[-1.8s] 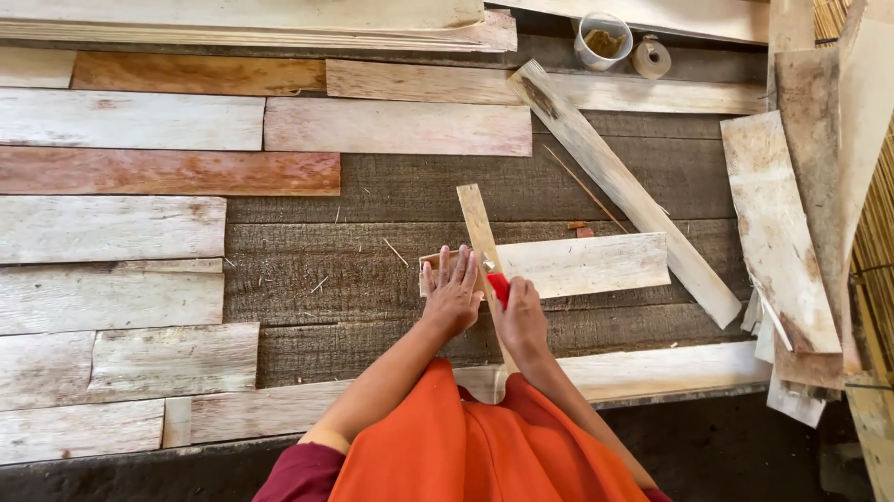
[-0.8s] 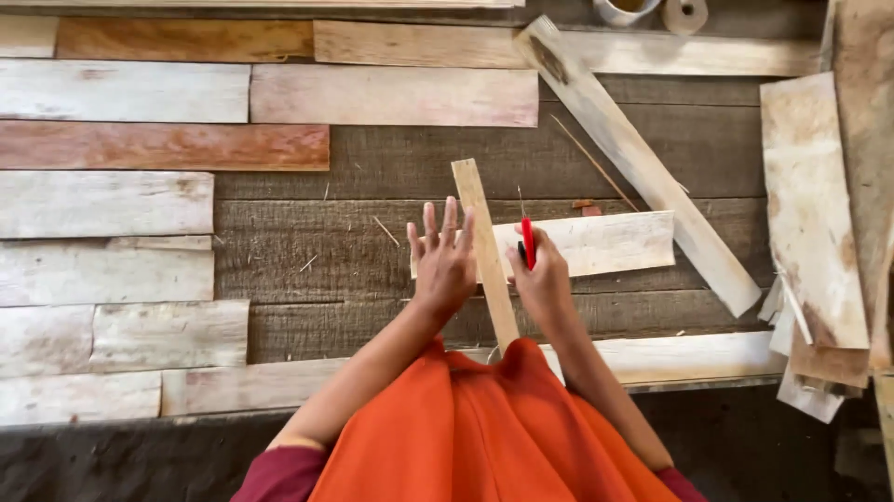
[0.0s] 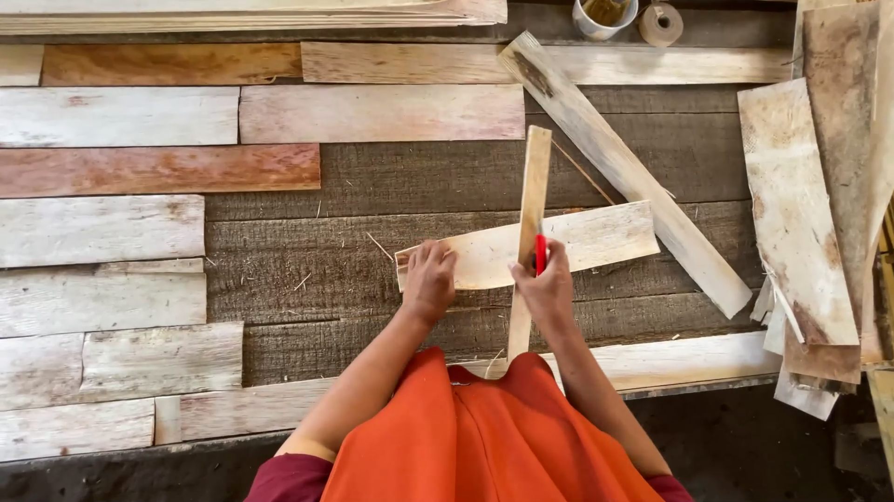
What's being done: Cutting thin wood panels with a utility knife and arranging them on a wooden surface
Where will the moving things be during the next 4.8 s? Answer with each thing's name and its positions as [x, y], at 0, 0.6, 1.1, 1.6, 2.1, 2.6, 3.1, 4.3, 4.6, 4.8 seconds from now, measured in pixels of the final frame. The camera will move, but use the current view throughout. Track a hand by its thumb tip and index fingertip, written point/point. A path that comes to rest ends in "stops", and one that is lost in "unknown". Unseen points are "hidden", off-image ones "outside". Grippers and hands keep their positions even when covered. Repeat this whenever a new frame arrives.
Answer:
red utility knife: [541, 252] [479, 278] [480, 281] [474, 305] [523, 279] [481, 304] [499, 285] [474, 248] hidden hidden
narrow wooden straightedge: [529, 240] [468, 253] [463, 243] [465, 256] [470, 276] [462, 263] [466, 274] [461, 259] stops
left hand: [449, 265]/[455, 257] [458, 283]/[455, 244] [472, 281]/[463, 246] [471, 285]/[462, 245] [474, 293]/[462, 247] [468, 292]/[459, 246] [469, 297]/[456, 245] stops
right hand: [508, 260]/[535, 244] [468, 293]/[486, 267] [467, 293]/[483, 273] [466, 326]/[487, 280] [511, 287]/[516, 281] [459, 324]/[481, 295] [484, 284]/[493, 287] [475, 258]/[479, 256] [469, 257]/[472, 257] [468, 254]/[470, 256]

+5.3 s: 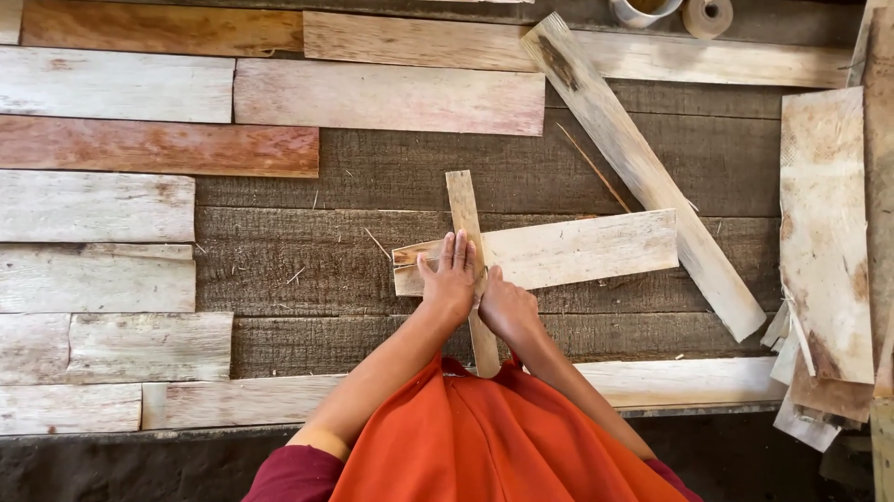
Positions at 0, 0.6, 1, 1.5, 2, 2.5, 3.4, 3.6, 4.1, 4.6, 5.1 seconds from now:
red utility knife: hidden [503, 282] [509, 330] [513, 327] hidden hidden [513, 326] [517, 322] [515, 319] stops
left hand: [470, 289]/[471, 245] [480, 309]/[470, 248] [477, 306]/[471, 251] [481, 308]/[473, 252] [477, 295]/[476, 248] [483, 307]/[474, 248] [478, 308]/[474, 254] [478, 310]/[473, 254] [480, 303]/[476, 251] [481, 310]/[474, 251] [483, 313]/[479, 252]
right hand: [497, 281]/[489, 288] [506, 295]/[505, 293] [483, 262]/[490, 261] [479, 255]/[486, 260] [501, 293]/[496, 299] [506, 327]/[501, 322] [487, 259]/[491, 260] [486, 259]/[488, 260] [505, 304]/[500, 303] [510, 338]/[509, 333] [510, 321]/[518, 323]

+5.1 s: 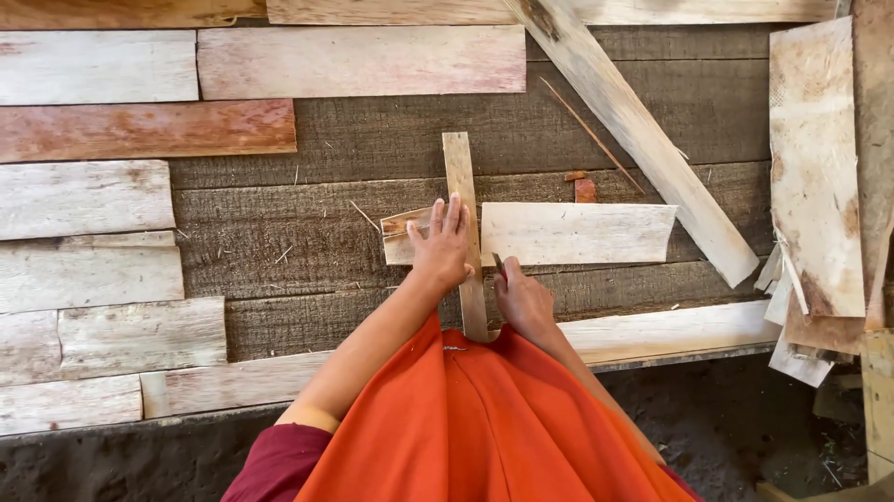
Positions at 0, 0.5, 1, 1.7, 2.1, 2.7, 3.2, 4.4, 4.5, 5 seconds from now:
red utility knife: [500, 269] [497, 278] [517, 255] [483, 275] [483, 277] hidden hidden hidden hidden hidden
narrow wooden straightedge: [469, 237] [469, 239] [491, 192] [493, 205] stops
left hand: [470, 271]/[463, 209] [468, 272]/[471, 211] [467, 261]/[460, 214] [465, 262]/[460, 221] [462, 259]/[461, 221] [465, 259]/[458, 220] [468, 259]/[465, 220] [472, 262]/[482, 235] stops
right hand: [498, 277]/[506, 279] [480, 280]/[491, 271] [500, 270]/[518, 251] [479, 288]/[486, 288] [480, 290]/[485, 291] [479, 287]/[484, 287] [479, 285]/[485, 287] [483, 289]/[486, 285] [486, 293]/[484, 288] [480, 282]/[484, 282]

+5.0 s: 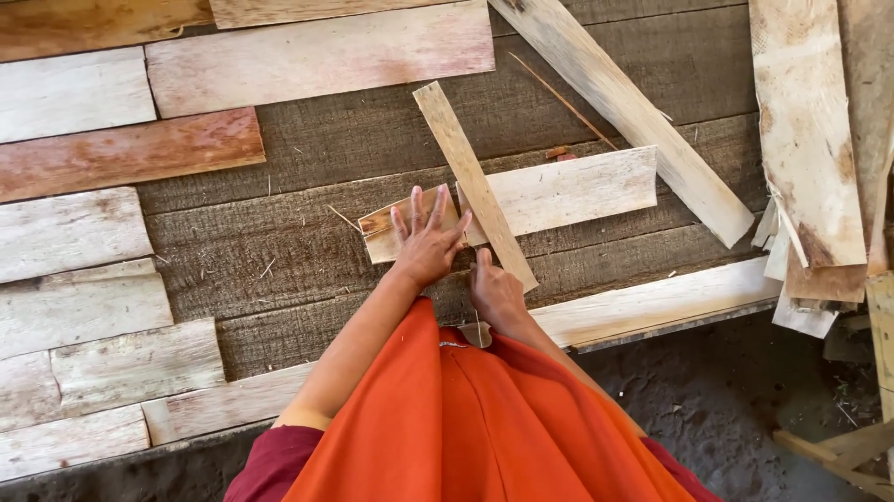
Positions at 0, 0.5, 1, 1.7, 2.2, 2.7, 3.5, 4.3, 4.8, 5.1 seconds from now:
red utility knife: hidden hidden hidden [477, 251] [514, 218] hidden hidden [551, 215] [491, 232] [491, 236]
narrow wooden straightedge: [475, 187] [475, 187] [475, 187] [475, 187] [478, 154] [528, 109] stops
pale thin wood panel: [559, 192] [559, 192] [559, 192] [559, 192] [559, 192] [561, 199] [503, 214] [427, 239] [403, 182] [359, 239]
short stained wood offcut: [407, 224] [403, 217] [406, 214] [409, 258] [465, 158] stops
left hand: [461, 244]/[467, 214] [460, 246]/[468, 216] [461, 246]/[468, 214] [451, 234]/[457, 194] [461, 241]/[464, 222] [455, 234]/[469, 218] [456, 217]/[448, 204] [382, 186]/[372, 169] [391, 152]/[391, 115] [414, 186]/[427, 172]
right hand: [473, 267]/[477, 267] [474, 275]/[479, 267] [475, 272]/[477, 263] [462, 261]/[475, 244] [498, 239]/[520, 222] [479, 240]/[489, 228] [458, 252]/[460, 256] [538, 205]/[555, 188] [468, 214]/[466, 200] [502, 206]/[509, 197]

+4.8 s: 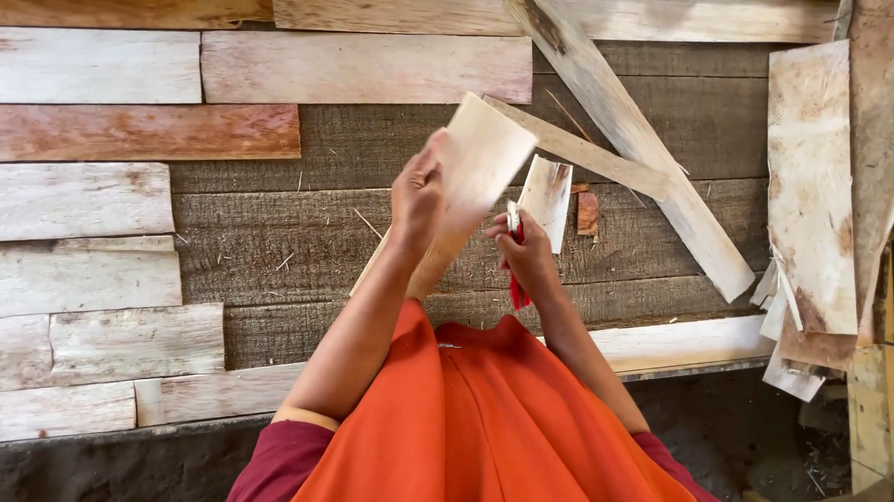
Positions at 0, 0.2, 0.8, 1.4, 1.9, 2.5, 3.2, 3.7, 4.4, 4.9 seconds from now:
red utility knife: [517, 258] [515, 260] [512, 266] [508, 271] [514, 306] [519, 311] hidden hidden [517, 262] [534, 257]
pale thin wood panel: [458, 202] [394, 247] [385, 232] [382, 233] [383, 232] [384, 233] [392, 237] [395, 239] [404, 233] [407, 237]
left hand: [441, 168]/[447, 134] [448, 202]/[462, 190] [480, 238]/[472, 205] [478, 256]/[473, 209] [479, 248]/[473, 207] [480, 246]/[475, 205] [474, 269]/[484, 220] [475, 268]/[465, 214] stops
right hand: [498, 237]/[497, 223] [526, 233]/[533, 225] [504, 245]/[505, 247] [488, 212]/[496, 214] [495, 238]/[492, 243] [505, 247]/[503, 249] [524, 259]/[526, 256] [492, 238]/[493, 198] [508, 233]/[513, 230] [526, 222]/[533, 215]

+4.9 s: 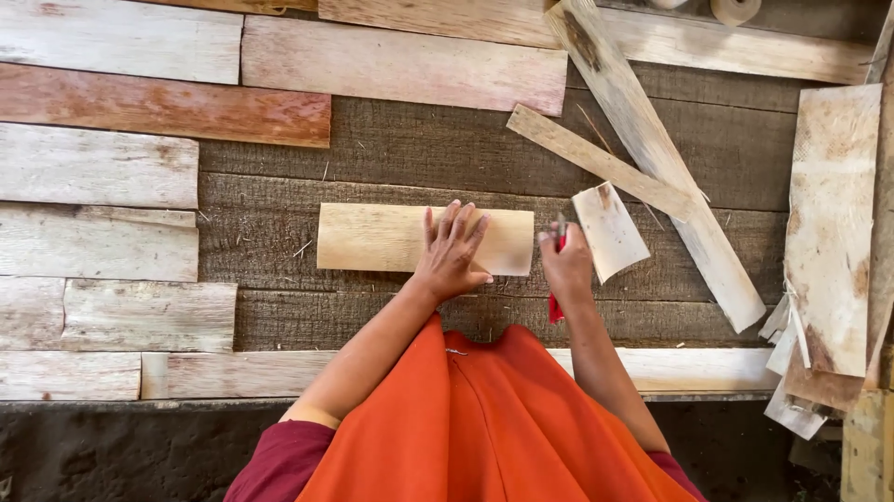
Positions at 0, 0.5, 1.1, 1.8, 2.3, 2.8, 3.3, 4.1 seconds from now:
red utility knife: [557, 272] [531, 273] [533, 286] [536, 302] stops
pale thin wood panel: [426, 240] [419, 232] [413, 220] [400, 227] [381, 239] [363, 255] [354, 260] [348, 260]
left hand: [487, 278]/[487, 217] [478, 279]/[477, 217] [464, 261]/[437, 210] [417, 275]/[417, 224] [398, 280]/[389, 235] [363, 264]/[353, 227] [361, 259]/[346, 224] [363, 257]/[343, 222]
right hand: [545, 237]/[553, 231] [519, 244]/[528, 233] [503, 238]/[524, 209] [515, 231]/[521, 211] [496, 235]/[503, 212] [477, 251]/[484, 229] [465, 260]/[473, 236] [447, 262]/[458, 239]

